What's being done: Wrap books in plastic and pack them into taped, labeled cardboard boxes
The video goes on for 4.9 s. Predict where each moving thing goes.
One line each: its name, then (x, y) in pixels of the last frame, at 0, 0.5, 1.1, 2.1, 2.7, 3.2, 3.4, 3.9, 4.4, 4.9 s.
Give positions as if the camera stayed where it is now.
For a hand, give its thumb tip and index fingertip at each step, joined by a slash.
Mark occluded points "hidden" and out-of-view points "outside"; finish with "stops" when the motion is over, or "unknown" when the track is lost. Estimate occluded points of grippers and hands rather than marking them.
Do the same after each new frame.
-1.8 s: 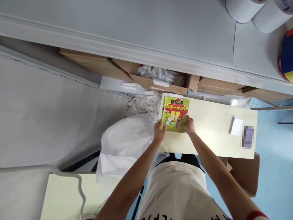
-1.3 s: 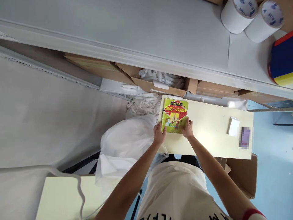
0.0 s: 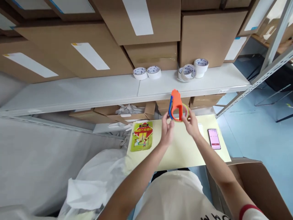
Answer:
orange and blue tape dispenser: (177, 106) (186, 139) (188, 138) (192, 138) stops
white plastic wrapping sheet: (86, 193) (86, 193) (86, 193) (86, 193) (74, 203) outside outside outside outside (65, 217)
left hand: (171, 120)/(169, 111) (183, 142)/(183, 141) (184, 143)/(184, 143) (88, 211)/(81, 210) outside/(67, 215) outside outside outside outside outside/(16, 210)
right hand: (181, 115)/(184, 106) (189, 146)/(191, 140) (191, 145)/(195, 138) (131, 188)/(129, 181) (81, 205)/(87, 198) outside (70, 217)/(80, 210) (90, 213)/(98, 205) (99, 207)/(109, 198) (149, 185)/(145, 181)

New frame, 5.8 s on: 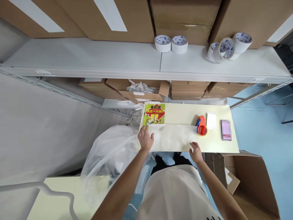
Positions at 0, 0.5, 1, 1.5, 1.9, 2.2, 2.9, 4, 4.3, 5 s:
green picture book: (155, 114) (155, 114) (155, 114) (154, 116) (152, 112) (150, 103) (183, 138) (184, 137) (186, 130) (167, 131)
white plastic wrapping sheet: (172, 137) (173, 137) (172, 138) (161, 136) (161, 136) (161, 136) (161, 136) (161, 136) (166, 133) (167, 133)
left hand: (153, 133)/(148, 125) (168, 147)/(166, 137) (165, 145)/(161, 137) (147, 123)/(145, 119) (145, 118)/(145, 115) (144, 111)/(144, 107) (176, 142)/(175, 137) (183, 149)/(180, 141) (187, 138)/(187, 134) unknown
right hand: (191, 149)/(189, 143) (185, 147)/(185, 136) (186, 142)/(184, 135) (162, 121)/(165, 115) (160, 120)/(163, 112) (160, 114)/(165, 107) (191, 144)/(191, 145) (190, 143)/(191, 139) (188, 140)/(190, 136) (170, 144)/(173, 138)

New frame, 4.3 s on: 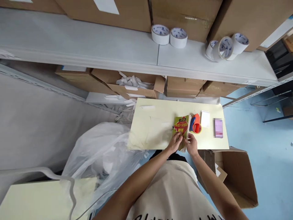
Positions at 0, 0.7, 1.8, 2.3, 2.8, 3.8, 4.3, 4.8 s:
green picture book: (181, 128) (161, 130) (160, 129) (149, 125) (151, 129) (157, 126) (149, 113) (145, 111)
white plastic wrapping sheet: (160, 131) (161, 131) (161, 130) (150, 126) (147, 131) (154, 128) (146, 115) (143, 114)
right hand: (183, 138)/(185, 134) (164, 142)/(168, 136) (165, 135)/(167, 133) (142, 138)/(145, 132) (158, 138)/(162, 129) (162, 137)/(167, 129) (155, 123)/(159, 117) (154, 122)/(155, 116)

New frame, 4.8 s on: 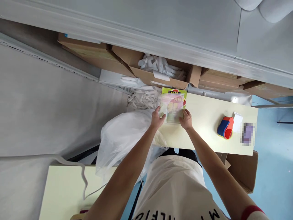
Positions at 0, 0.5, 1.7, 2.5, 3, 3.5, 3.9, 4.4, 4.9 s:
left hand: (164, 115)/(160, 107) (163, 118)/(159, 111) (228, 135)/(222, 127) (228, 140)/(222, 129) (228, 140)/(222, 129) (221, 144)/(211, 134) (203, 147)/(197, 141) (161, 190)/(157, 180) outside
right hand: (180, 118)/(182, 110) (191, 129)/(192, 122) unknown

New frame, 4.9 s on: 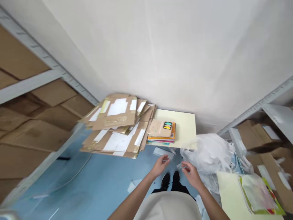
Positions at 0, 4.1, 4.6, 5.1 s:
cardboard box with white labels: (120, 141) (120, 135) (146, 134) (161, 141)
left hand: (171, 160)/(169, 156) (111, 122)/(114, 123) unknown
right hand: (182, 168)/(180, 163) (139, 129)/(142, 127) (157, 135)/(162, 136) (178, 149)/(180, 148)

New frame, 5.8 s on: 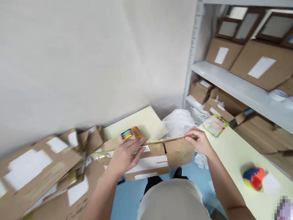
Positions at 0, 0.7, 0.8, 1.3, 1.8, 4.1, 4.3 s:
cardboard box with white labels: (149, 158) (224, 142) (235, 143) (250, 140) (258, 147) (233, 152) (234, 151)
left hand: (141, 145)/(142, 140) (218, 128)/(223, 127) (226, 125)/(230, 127) (237, 132)/(237, 138) (255, 150)/(254, 154) (226, 143)/(220, 128) (225, 143)/(225, 132)
right hand: (186, 136)/(184, 137) (277, 171)/(275, 171) (291, 176)/(289, 176) (292, 171)/outside unknown

